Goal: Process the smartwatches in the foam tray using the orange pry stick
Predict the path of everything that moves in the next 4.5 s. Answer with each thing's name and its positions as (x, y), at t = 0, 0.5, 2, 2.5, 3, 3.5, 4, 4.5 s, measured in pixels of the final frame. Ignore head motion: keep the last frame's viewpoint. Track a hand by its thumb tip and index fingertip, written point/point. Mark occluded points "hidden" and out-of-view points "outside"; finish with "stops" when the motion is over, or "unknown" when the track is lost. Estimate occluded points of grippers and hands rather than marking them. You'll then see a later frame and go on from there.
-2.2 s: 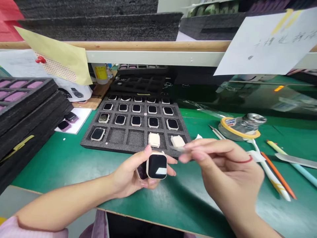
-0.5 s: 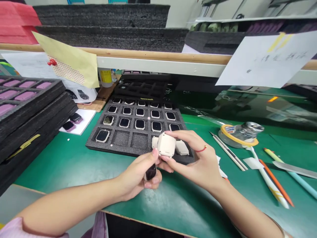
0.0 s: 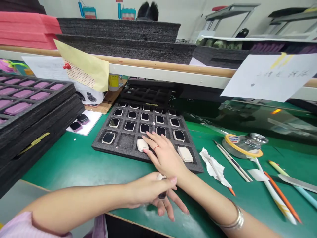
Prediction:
cream smartwatch: (161, 188) (164, 170) (171, 168) (174, 172) (170, 161) (170, 171) (168, 168) (171, 173)
clear protective film: hidden (164, 172) (172, 171) (175, 174) (172, 164) (183, 180) (192, 151) hidden
left hand: (186, 177)/(173, 189) (165, 146)/(179, 169) unknown
right hand: (146, 149)/(144, 136) (169, 166)/(164, 156) (170, 162)/(164, 156) (171, 164)/(174, 165) (179, 174)/(181, 175) (192, 175)/(187, 179) (195, 151)/(191, 145) (176, 156)/(178, 158)

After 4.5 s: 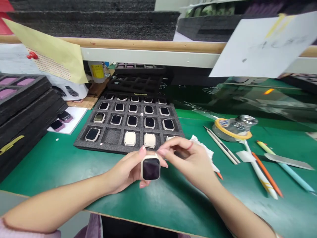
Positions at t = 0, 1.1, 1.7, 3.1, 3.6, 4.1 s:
cream smartwatch: (151, 168) (151, 175) (154, 172) (157, 175) stops
white wiping cloth: (206, 152) (270, 134) (252, 114) (173, 184) (152, 179) (190, 179)
left hand: (150, 144)/(167, 168) (165, 166)/(162, 176) (157, 190)/(163, 167) (161, 196)/(164, 176) (158, 191)/(167, 167) (160, 193)/(168, 168)
right hand: (158, 149)/(161, 151) (263, 119)/(265, 123) (249, 112)/(255, 112) (173, 169)/(174, 176) (155, 179)/(154, 182) (189, 171)/(188, 173)

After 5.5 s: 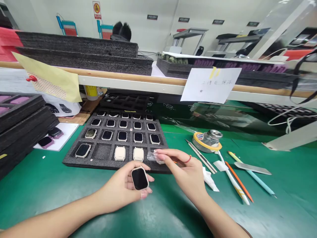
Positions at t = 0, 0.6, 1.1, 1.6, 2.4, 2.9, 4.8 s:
cream smartwatch: (140, 178) (127, 174) (136, 170) (142, 174) (143, 176) (143, 176) (141, 167)
clear protective film: (155, 157) (149, 170) (152, 158) (154, 170) (145, 178) (144, 177) (141, 167)
left hand: (151, 196)/(150, 172) (144, 177)/(140, 178) (148, 186)/(141, 158) (139, 158)/(152, 162) (141, 159)/(157, 170) (141, 161)/(152, 177) unknown
right hand: (158, 155)/(154, 154) (151, 161)/(148, 157) (153, 161)/(155, 145) (155, 162)/(156, 165) (146, 174)/(146, 176) (138, 179)/(143, 161) (140, 177)/(140, 178)

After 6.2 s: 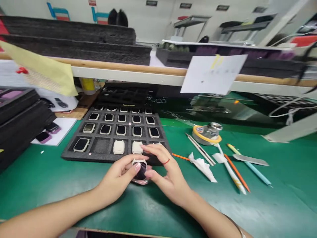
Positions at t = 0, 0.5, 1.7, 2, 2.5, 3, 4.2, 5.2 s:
cream smartwatch: (140, 170) (146, 172) (145, 171) (145, 174) (142, 170) (138, 158) (104, 146) (104, 146)
cream smartwatch: (81, 144) (81, 144) (81, 144) (81, 144) (81, 144) (81, 144) (97, 130) (121, 131)
cream smartwatch: (121, 130) (121, 130) (121, 130) (121, 130) (121, 130) (121, 130) (121, 130) (120, 137)
left hand: (145, 162)/(149, 159) (141, 158)/(155, 163) (140, 155)/(152, 168) (142, 155)/(150, 168) (137, 151)/(143, 167) (132, 153)/(130, 160) (100, 127)/(101, 129) (129, 136)/(123, 134)
right hand: (141, 172)/(140, 150) (139, 164)/(133, 164) (143, 169)/(141, 153) (137, 179)/(137, 158) (139, 179)/(140, 157) (141, 174)/(141, 151) (149, 134)/(153, 134) (137, 135)/(142, 131)

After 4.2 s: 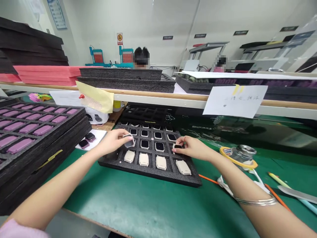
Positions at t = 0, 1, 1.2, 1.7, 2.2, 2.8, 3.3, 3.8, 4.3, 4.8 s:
cream smartwatch: (129, 140) (151, 143) (158, 165) (159, 178) (165, 184) (168, 185) (169, 184) (168, 185) (165, 186) (162, 188)
cream smartwatch: (145, 144) (149, 148) (148, 156) (153, 176) (159, 185) (161, 187) (162, 185) (160, 185) (158, 186) (154, 190)
cream smartwatch: (159, 147) (169, 148) (177, 157) (165, 183) (172, 186) (175, 187) (176, 187) (175, 189) (172, 189) (169, 189)
cream smartwatch: (177, 147) (176, 146) (187, 159) (172, 179) (176, 184) (180, 184) (180, 184) (181, 186) (178, 187) (175, 186)
left hand: (133, 137)/(131, 140) (158, 148)/(152, 146) (168, 161)/(161, 165) (169, 171)/(175, 180) (165, 165)/(179, 183) (167, 166)/(178, 184) (180, 194)/(178, 191) (182, 207)/(179, 192) (181, 207)/(178, 193) (181, 201)/(179, 182)
right hand: (173, 149)/(178, 149) (165, 148)/(168, 146) (178, 154)/(176, 153) (164, 189)/(165, 175) (159, 196)/(161, 159) (159, 195)/(166, 156) (159, 196)/(167, 157) (159, 198)/(164, 160) (158, 196)/(164, 159) (185, 172)/(165, 158)

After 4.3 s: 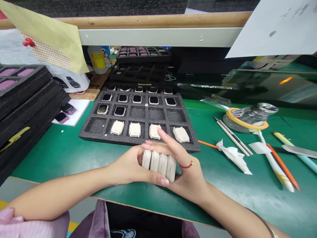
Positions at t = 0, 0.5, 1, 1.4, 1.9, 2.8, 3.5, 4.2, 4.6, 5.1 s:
cream smartwatch: (155, 163) (150, 165) (155, 164) (156, 160) (158, 160) (151, 159) (148, 161) (158, 157) (147, 155) (145, 156)
cream smartwatch: (147, 160) (142, 165) (147, 167) (148, 159) (149, 160) (143, 158) (140, 161) (150, 156) (139, 152) (138, 153)
cream smartwatch: (163, 165) (159, 164) (163, 164) (165, 163) (167, 163) (159, 161) (156, 161) (167, 161) (153, 157) (151, 157)
cream smartwatch: (171, 169) (167, 166) (172, 165) (173, 165) (175, 164) (168, 166) (164, 161) (176, 163) (162, 160) (160, 158)
clear protective film: hidden hidden hidden hidden hidden hidden hidden hidden (163, 160) (182, 135)
left hand: (172, 185)/(169, 168) (172, 180)/(172, 156) (169, 181)/(173, 143) (175, 187)/(174, 164) (169, 189)/(167, 152) (170, 169)/(165, 150) (170, 178)/(160, 147) (171, 193)/(153, 122) (165, 154)/(170, 152) (154, 149)/(166, 149)
right hand: (146, 172)/(154, 132) (182, 146)/(157, 128) (144, 175)/(158, 123) (147, 174)/(151, 141) (147, 172)/(165, 122) (149, 167)/(147, 139) (184, 145)/(163, 122) (147, 168)/(164, 121) (148, 169)/(151, 135) (184, 139)/(185, 146)

